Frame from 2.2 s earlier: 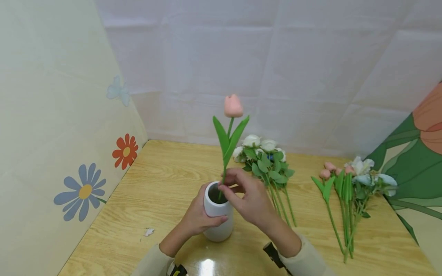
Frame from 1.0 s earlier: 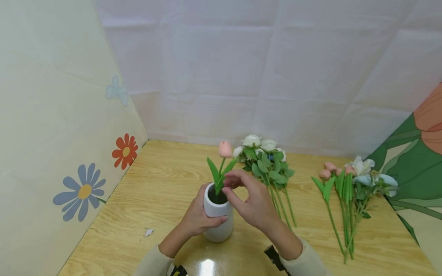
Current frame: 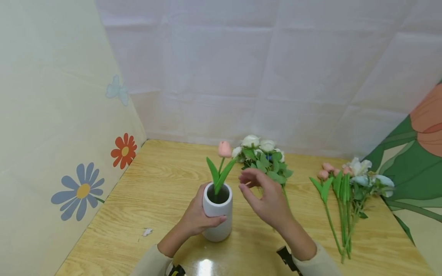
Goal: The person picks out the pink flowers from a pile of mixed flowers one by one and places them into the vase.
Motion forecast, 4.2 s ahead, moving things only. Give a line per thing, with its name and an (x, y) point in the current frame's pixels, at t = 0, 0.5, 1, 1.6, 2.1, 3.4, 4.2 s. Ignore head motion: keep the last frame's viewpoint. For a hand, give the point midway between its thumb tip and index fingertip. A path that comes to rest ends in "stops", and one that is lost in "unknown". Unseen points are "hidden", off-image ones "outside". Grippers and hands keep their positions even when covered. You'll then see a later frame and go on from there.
right hand: (250, 182) (262, 181) (277, 181) (295, 185) (311, 190) (335, 208) (336, 214)

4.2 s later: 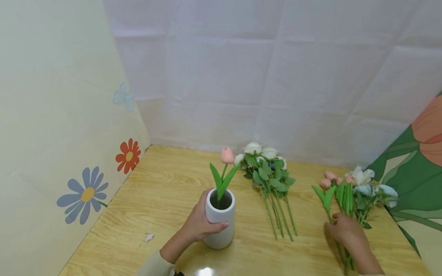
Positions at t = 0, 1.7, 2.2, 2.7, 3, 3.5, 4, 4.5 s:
pink tulip with green leaves: (327, 206) hidden (331, 189) (329, 183) (327, 181) (323, 176) (319, 172) (313, 168)

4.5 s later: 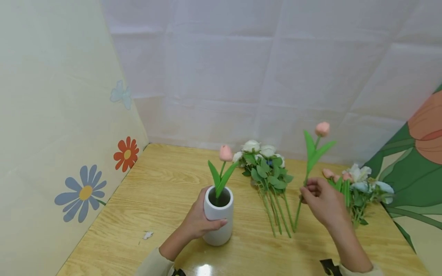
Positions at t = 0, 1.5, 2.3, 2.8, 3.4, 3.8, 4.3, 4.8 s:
pink tulip with green leaves: (310, 163) (295, 152) (283, 145) (275, 138) (269, 132) (266, 130) (260, 129) (253, 133)
right hand: (312, 185) (293, 175) (280, 172) (272, 167) (265, 160) (260, 158) (253, 158) (247, 161)

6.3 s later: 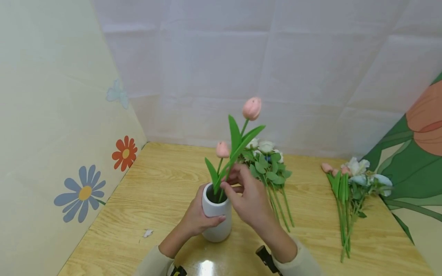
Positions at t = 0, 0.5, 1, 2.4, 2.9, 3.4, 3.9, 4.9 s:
pink tulip with green leaves: (233, 156) (231, 160) (227, 168) (223, 191) stops
right hand: (233, 179) (231, 184) (230, 189) (258, 177) (273, 178) (285, 183) (299, 188) (324, 200)

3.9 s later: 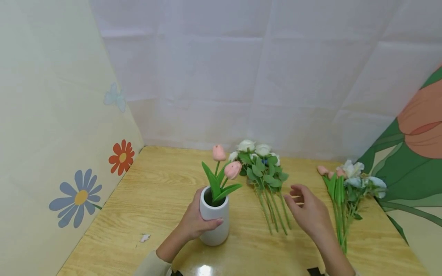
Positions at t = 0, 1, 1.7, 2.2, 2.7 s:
right hand: (296, 190) (320, 202) (333, 211) (337, 217) (339, 223)

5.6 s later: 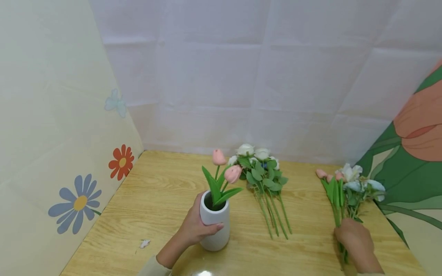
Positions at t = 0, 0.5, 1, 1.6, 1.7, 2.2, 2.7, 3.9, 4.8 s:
pink tulip with green leaves: hidden hidden (340, 196) (343, 188) (343, 186) (342, 181) (344, 176) (337, 169) (326, 162)

